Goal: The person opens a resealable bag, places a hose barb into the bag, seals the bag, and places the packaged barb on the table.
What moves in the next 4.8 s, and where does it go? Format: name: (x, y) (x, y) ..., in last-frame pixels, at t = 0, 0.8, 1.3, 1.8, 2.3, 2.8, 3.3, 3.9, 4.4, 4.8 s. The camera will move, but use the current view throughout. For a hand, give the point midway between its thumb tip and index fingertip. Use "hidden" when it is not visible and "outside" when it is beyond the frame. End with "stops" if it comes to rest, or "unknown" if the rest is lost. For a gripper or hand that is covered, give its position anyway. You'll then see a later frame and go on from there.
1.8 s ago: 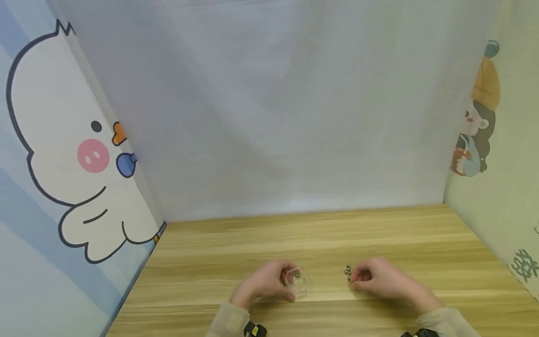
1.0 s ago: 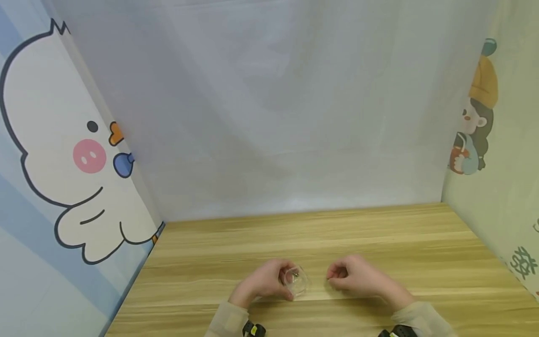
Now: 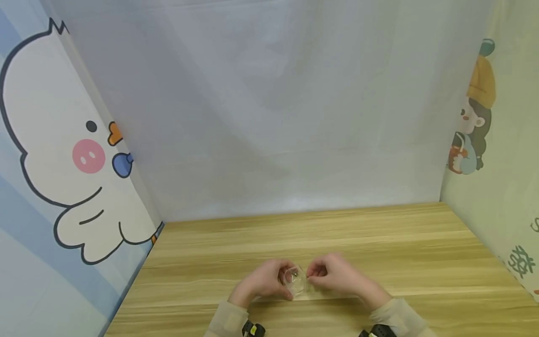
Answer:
small metal screw: (307, 278) (301, 275) (296, 276) hidden hidden hidden hidden hidden hidden hidden
right hand: (303, 274) (298, 270) (293, 271) (293, 270) (302, 265) (336, 264) (348, 269) stops

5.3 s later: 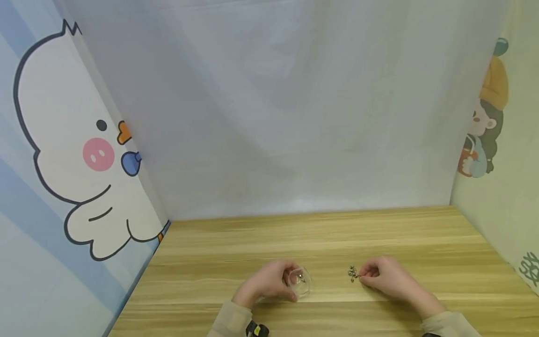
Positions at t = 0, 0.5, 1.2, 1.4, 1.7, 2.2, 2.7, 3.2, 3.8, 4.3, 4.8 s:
small metal screw: (358, 277) (360, 277) (360, 277) (360, 277) (358, 278) (347, 275) (328, 277) (310, 280) (303, 280) hidden hidden
right hand: (351, 273) (352, 273) (351, 274) (351, 274) (350, 273) (341, 272) (323, 275) (305, 276) (299, 276) (310, 272) (330, 271)

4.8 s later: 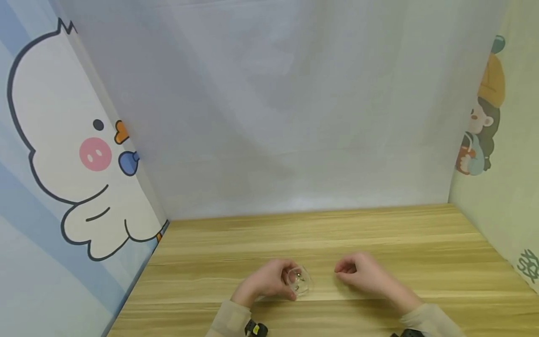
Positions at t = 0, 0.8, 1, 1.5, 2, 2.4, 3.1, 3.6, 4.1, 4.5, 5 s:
right hand: (329, 269) (349, 267) (350, 269) (347, 269) stops

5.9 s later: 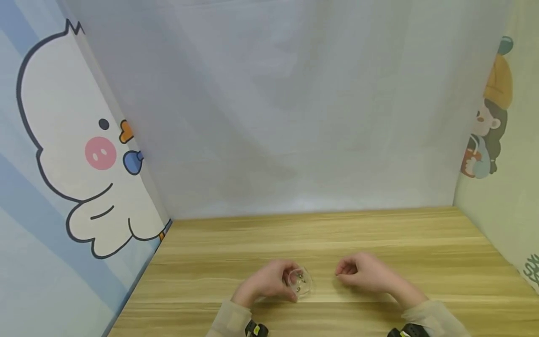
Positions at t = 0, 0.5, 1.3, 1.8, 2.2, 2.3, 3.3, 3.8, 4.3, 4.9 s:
small metal screw: (337, 275) (317, 276) (305, 277) hidden hidden hidden hidden hidden hidden hidden
right hand: (330, 271) (312, 273) (301, 273) (311, 268) (330, 265) (335, 264) (345, 275) (346, 278) stops

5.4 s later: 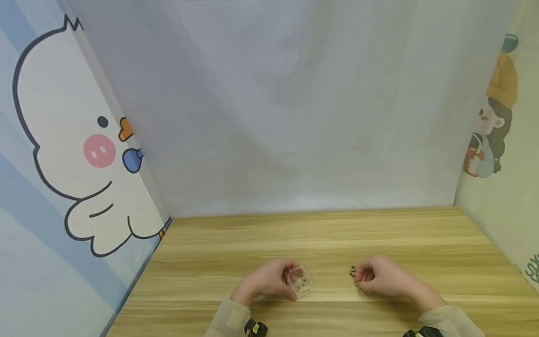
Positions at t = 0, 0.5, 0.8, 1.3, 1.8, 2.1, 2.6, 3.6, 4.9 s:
small metal screw: (355, 283) (353, 283) (345, 282) (331, 281) (323, 281) (320, 282) (307, 282) (304, 279) hidden
right hand: (349, 278) (344, 279) (338, 278) (325, 277) (318, 276) (316, 276) (303, 277) (302, 274) (335, 264)

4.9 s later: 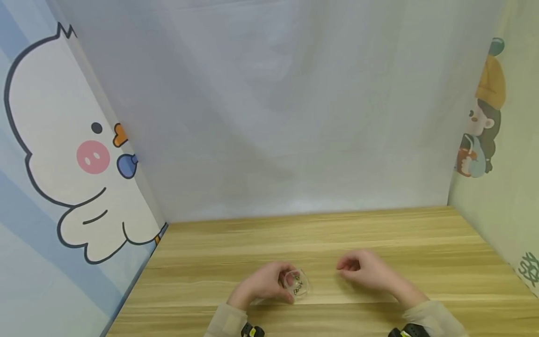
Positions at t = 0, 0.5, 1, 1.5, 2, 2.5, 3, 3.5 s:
right hand: (331, 267) (341, 263) (345, 266) (345, 269) stops

